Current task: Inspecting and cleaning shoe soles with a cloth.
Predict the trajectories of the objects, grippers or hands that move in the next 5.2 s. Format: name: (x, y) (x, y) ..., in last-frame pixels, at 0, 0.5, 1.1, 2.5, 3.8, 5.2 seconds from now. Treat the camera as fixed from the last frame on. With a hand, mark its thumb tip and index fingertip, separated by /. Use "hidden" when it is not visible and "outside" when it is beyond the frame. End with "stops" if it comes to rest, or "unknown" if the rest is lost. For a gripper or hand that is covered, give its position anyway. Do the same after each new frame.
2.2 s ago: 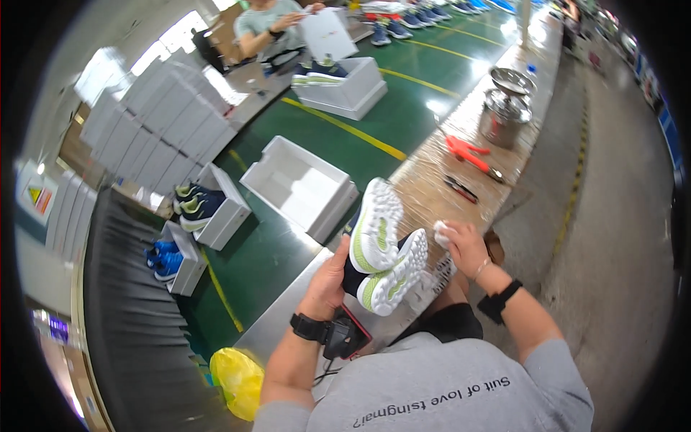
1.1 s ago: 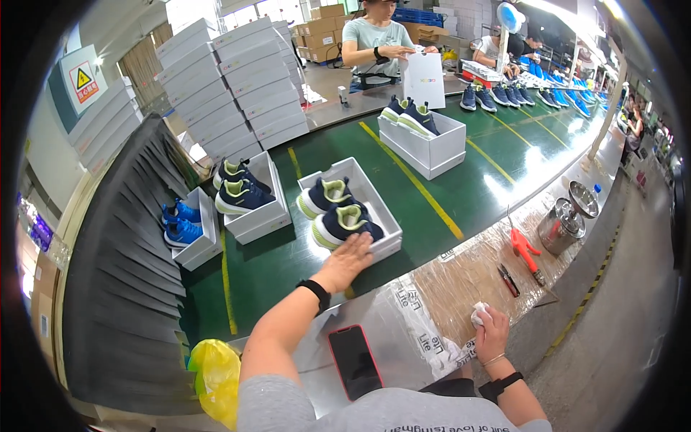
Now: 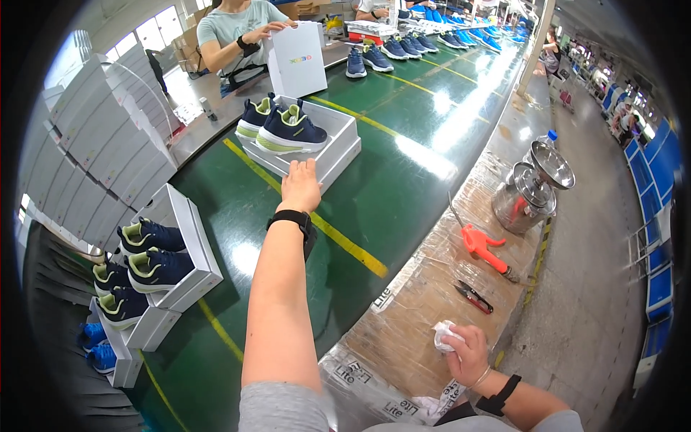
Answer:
pair of navy sneakers with white and green soles: (281, 126) (271, 231) (273, 247) (387, 373) (327, 400) outside
white open shoebox: (306, 146) (304, 261) (312, 336) stops
white cleaning cloth: (446, 336) (442, 327) (435, 328) outside (439, 370) (424, 334)
left hand: (318, 188)/(311, 168) (323, 303)/(317, 284) (253, 284)/(238, 245) (323, 387)/(355, 377) (233, 417)/(265, 377) outside/(303, 424)
right hand: (452, 354)/(444, 341) (448, 343)/(443, 331) (440, 343)/(436, 333) outside (447, 383)/(445, 377) (433, 344)/(423, 338)

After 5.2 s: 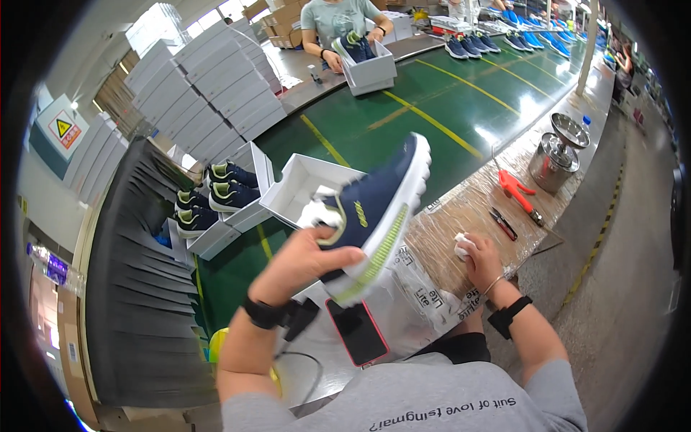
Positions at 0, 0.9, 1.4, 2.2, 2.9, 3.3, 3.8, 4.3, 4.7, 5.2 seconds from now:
pair of navy sneakers with white and green soles: (373, 216) (135, 248) (136, 212) (219, 160) (241, 190) stops
white open shoebox: (308, 192) (315, 205) (304, 193) (261, 173) (274, 222) stops
white cleaning cloth: (462, 245) (469, 241) (476, 242) (471, 245) (454, 238) stops
left hand: (360, 254)/(357, 244) (350, 246)/(350, 215) (336, 239)/(343, 205) (301, 220)/(281, 200) (364, 242)/(335, 230) (360, 243)/(333, 232) (359, 243)/(333, 235) (358, 243)/(336, 236) stops

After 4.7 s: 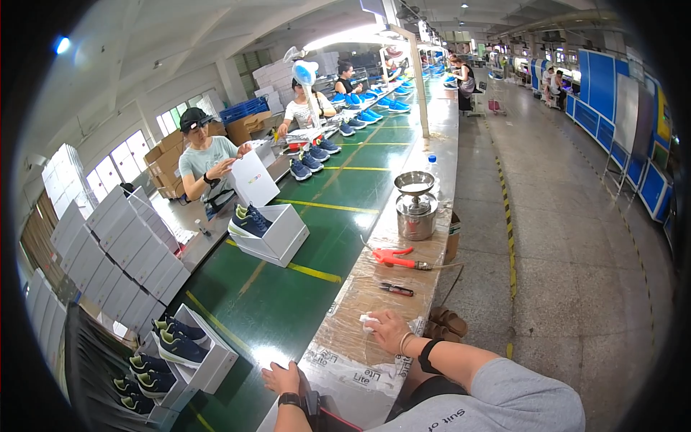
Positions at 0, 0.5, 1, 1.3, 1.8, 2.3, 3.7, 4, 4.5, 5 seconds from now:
white cleaning cloth: (367, 322) (366, 323) (368, 322) (368, 321) (368, 323) (367, 321) (375, 321) (375, 319) (381, 326) (381, 326)
left hand: (292, 365)/(271, 366) (289, 364)/(275, 366) (291, 364)/(283, 368) (291, 364)/(284, 368) (291, 365)/(284, 369) (288, 364)/(283, 368) (299, 360)/(299, 365) (304, 360)/(304, 364) stops
right hand: (376, 334)/(365, 324) (376, 334)/(367, 324) (377, 334)/(367, 324) (377, 334)/(368, 325) (377, 334)/(368, 325) (376, 333)/(367, 324) (386, 329)/(375, 321) (387, 331)/(378, 319) (472, 345)/(475, 347) (502, 399)/(506, 404)

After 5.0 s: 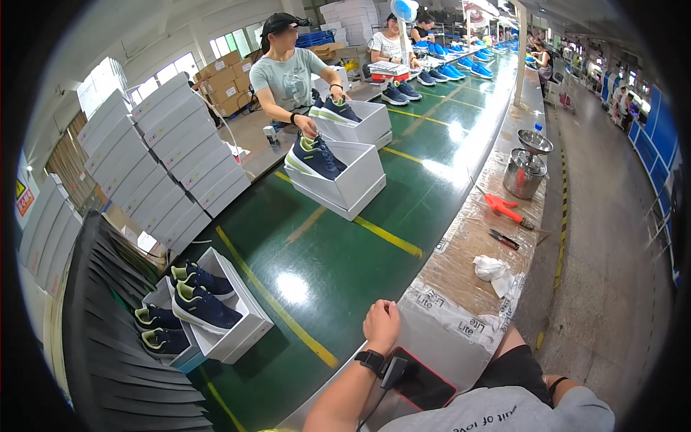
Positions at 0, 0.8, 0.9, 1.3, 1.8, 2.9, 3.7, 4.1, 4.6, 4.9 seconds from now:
left hand: (394, 303)/(389, 307) (391, 303)/(386, 308) (391, 303)/(386, 308) (382, 298)/(375, 305) (388, 307)/(373, 304) (393, 308)/(376, 301) (388, 307)/(370, 298) (389, 308)/(372, 300) stops
right hand: (540, 384)/(539, 391) (531, 362)/(531, 363) (531, 360)/(530, 362) (542, 339)/(541, 338) (507, 323)/(504, 321) (487, 346)/(482, 343) (492, 341)/(489, 337) stops

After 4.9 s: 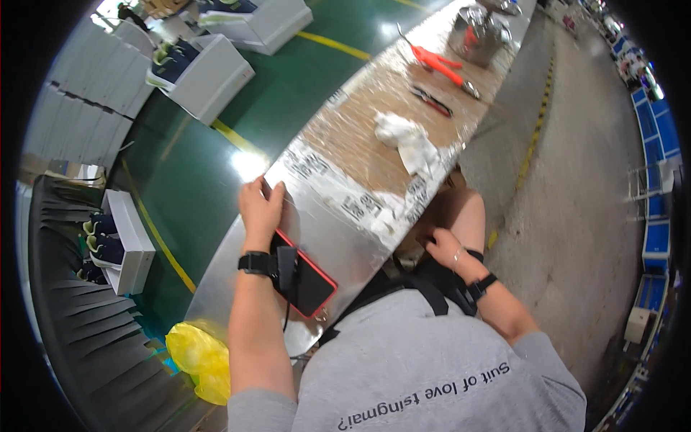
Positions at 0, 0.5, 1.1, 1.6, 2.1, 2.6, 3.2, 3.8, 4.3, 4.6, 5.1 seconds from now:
pair of navy sneakers with white and green soles: (172, 63) (172, 63) (172, 63) (161, 82) (169, 106) (187, 125) (260, 102) (352, 168) (346, 165) (338, 171) (356, 158)
white open shoebox: (207, 79) (207, 79) (184, 85) (195, 87) (207, 117) (192, 153) stops
white cleaning cloth: (406, 140) (398, 140) (396, 138) (403, 140) (403, 134) (393, 139) (402, 131) (378, 126) (388, 125) (357, 136) (418, 126)
left hand: (280, 185)/(263, 177) (287, 187)/(271, 179) (202, 115)/(181, 101) (207, 113)/(194, 111) (190, 118)/(184, 105) (167, 154)/(165, 129) (186, 97)/(218, 110) (307, 180)/(330, 181) (299, 183)/(321, 182) (295, 186)/(317, 185) (300, 181)/(321, 175)
right hand: (423, 241)/(420, 236) (414, 155)/(409, 128) (403, 153)/(394, 135) (410, 159)/(402, 137) (409, 153)/(402, 131) (397, 159)/(390, 139) (406, 151)/(401, 133) (390, 141)/(381, 128) (391, 139)/(381, 136) (368, 154)/(363, 148) (423, 135)/(416, 125)

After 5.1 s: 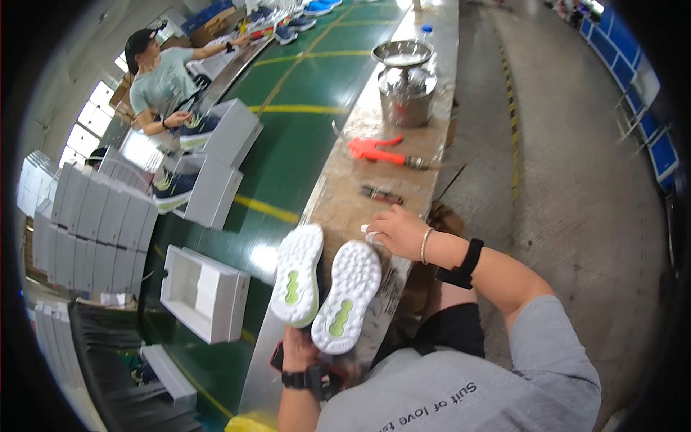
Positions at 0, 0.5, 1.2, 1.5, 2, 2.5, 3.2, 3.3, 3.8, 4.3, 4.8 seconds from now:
pair of navy sneakers with white and green soles: (324, 286) (330, 287) (329, 283) (328, 278) (329, 262) (334, 262) (331, 275) (330, 284) (333, 272) (181, 314) (180, 317)
white cleaning cloth: (370, 233) (396, 54) (385, 51) (338, 253) (357, 212) (379, 220) (280, 316) (280, 264) (324, 202) (344, 209) (348, 209)
left hand: (292, 304)/(308, 293) (294, 307)/(312, 294) (286, 307)/(303, 295) (286, 298)/(305, 286) (289, 285)/(310, 273) (296, 278)/(317, 268) (295, 302)/(312, 295) (301, 296)/(316, 290) (299, 286)/(317, 280) (196, 329)/(180, 329) (190, 339)/(169, 324)
right hand: (376, 240)/(368, 233) (400, 57)/(393, 51) (389, 49)/(383, 44) (362, 257)/(345, 250) (372, 222)/(358, 215) (392, 234)/(375, 226) (304, 311)/(282, 317) (305, 268)/(287, 274) (335, 210)/(325, 208) (358, 214)/(343, 208) (362, 213)/(347, 208)

